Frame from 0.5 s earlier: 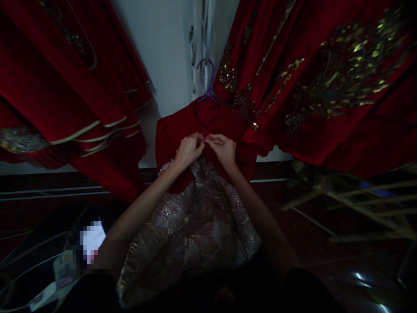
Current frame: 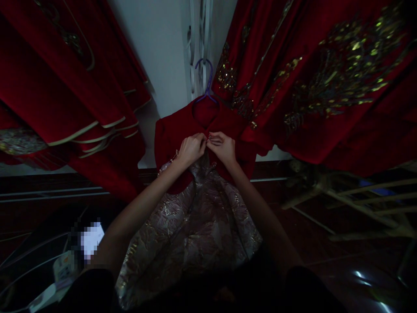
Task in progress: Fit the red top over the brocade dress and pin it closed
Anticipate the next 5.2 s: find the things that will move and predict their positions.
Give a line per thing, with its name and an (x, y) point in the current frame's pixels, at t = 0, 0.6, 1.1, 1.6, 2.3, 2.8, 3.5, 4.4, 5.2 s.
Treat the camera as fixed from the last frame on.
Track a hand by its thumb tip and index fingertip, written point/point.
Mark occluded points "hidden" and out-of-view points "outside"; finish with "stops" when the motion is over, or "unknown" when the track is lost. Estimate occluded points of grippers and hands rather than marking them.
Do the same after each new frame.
left hand: (205, 142)/(207, 141) (210, 144)/(214, 137) (207, 159)/(208, 155) (181, 153)/(182, 151) (183, 152)/(186, 152) (188, 155)/(187, 151) (187, 156)/(185, 152) (186, 174)/(183, 167) (192, 169)/(189, 165)
right hand: (208, 142)/(209, 135) (217, 165)/(218, 147) (221, 159)/(218, 154) (199, 165)/(194, 160) (191, 153)/(190, 151) (191, 152)/(190, 152) (191, 152)/(189, 150) (208, 171)/(209, 165) (203, 174)/(206, 172)

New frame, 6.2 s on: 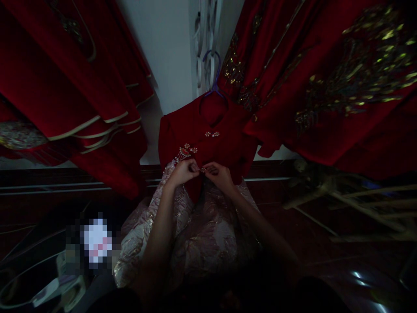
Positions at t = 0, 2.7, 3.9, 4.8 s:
left hand: (197, 173)/(198, 171) (198, 174)/(198, 174) (204, 170)/(197, 163) (190, 151)/(193, 150)
right hand: (205, 172)/(203, 169) (229, 192)/(230, 197) (213, 179)/(209, 170) (221, 183)/(215, 174)

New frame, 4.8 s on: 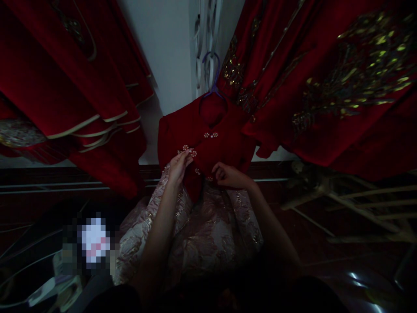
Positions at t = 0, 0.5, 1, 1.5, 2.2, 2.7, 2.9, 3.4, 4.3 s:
left hand: (188, 151)/(192, 150) (190, 152)/(189, 153) (213, 139)/(214, 130) (214, 138)/(214, 134) (213, 136)/(210, 135) (211, 134)/(212, 136) (210, 131)/(211, 133) (211, 137)/(213, 137) (213, 135)/(213, 132)
right hand: (219, 183)/(213, 174) (219, 183)/(213, 175) (227, 185)/(221, 178) (231, 186)/(223, 179) (224, 180)/(221, 174) (221, 140)/(221, 137) (223, 143)/(222, 141) (226, 157)/(225, 156) (211, 111)/(213, 106)

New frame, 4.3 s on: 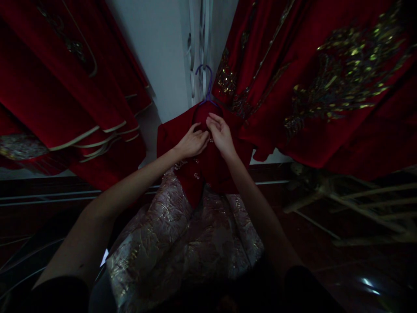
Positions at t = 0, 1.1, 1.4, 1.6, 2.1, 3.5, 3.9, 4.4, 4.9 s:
red top with pearl clasps: (205, 150) (198, 125) (200, 123) (202, 126) (174, 175) stops
pink brocade dress: (193, 235) (193, 235) (193, 235) (193, 235) (196, 221) (201, 225) (199, 225) (199, 224) (196, 221)
purple hanger: (208, 97) (208, 97) (208, 97) (208, 97) (208, 97) (208, 97) (201, 114) (203, 113) (203, 110)
left hand: (209, 141)/(209, 138) (173, 138)/(175, 128) (171, 132)/(169, 122) (172, 134)/(167, 122) (168, 126)/(171, 123) (203, 159)/(202, 157) (194, 158)/(194, 156) (201, 158)/(199, 157) (168, 135)/(163, 134)
right hand: (206, 119)/(207, 114) (231, 123)/(235, 127) (239, 115)/(242, 120) (239, 118)/(241, 126) (243, 122)/(241, 123) (253, 146)/(248, 146) (263, 146)/(261, 147) (240, 127)/(238, 129) (239, 119)/(238, 120)

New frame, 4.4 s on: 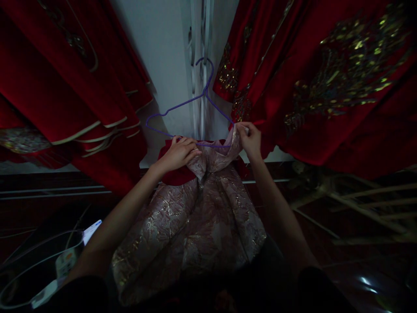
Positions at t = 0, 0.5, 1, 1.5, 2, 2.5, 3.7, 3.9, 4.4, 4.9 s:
red top with pearl clasps: (176, 172) (176, 172) (176, 172) (176, 172) (176, 172) (170, 164) (174, 148) (172, 148) (173, 145) (179, 138)
purple hanger: (203, 109) (203, 106) (205, 105) (205, 105) (207, 105) (206, 105) (202, 100) stops
left hand: (201, 154)/(198, 153) (168, 131)/(164, 130) (155, 131)/(154, 132) (164, 119)/(164, 120) (165, 125)/(165, 130) (170, 140)/(167, 143) (196, 136)/(193, 140) (193, 146)/(192, 149) (197, 123)/(191, 126) (188, 123)/(186, 123)
right hand: (240, 123)/(238, 125) (239, 115)/(238, 117) (240, 113)/(240, 115) (240, 114)/(240, 115) (241, 111)/(241, 115) (240, 112)/(241, 115) (227, 115)/(235, 121) unknown

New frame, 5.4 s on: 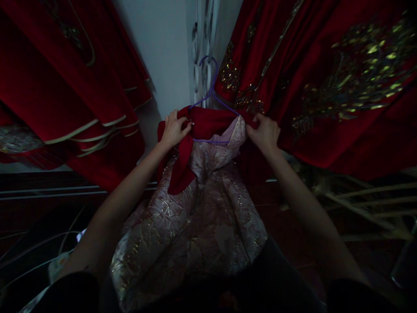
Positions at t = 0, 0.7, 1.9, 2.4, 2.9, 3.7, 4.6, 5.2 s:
red top with pearl clasps: (194, 132) (207, 145) stops
left hand: (193, 125)/(189, 125) (207, 150)/(208, 150) (209, 152)/(210, 147) (210, 148)/(209, 149) (212, 148)/(213, 146) (216, 167)/(216, 162) (190, 159)/(186, 153) (188, 155)/(187, 151)
right hand: (250, 123)/(255, 124) (207, 136)/(212, 136) (213, 144)/(212, 139) (213, 145)/(211, 137) (215, 145)/(214, 132) (227, 161)/(227, 154) (207, 174)/(206, 169) (192, 153)/(189, 151)

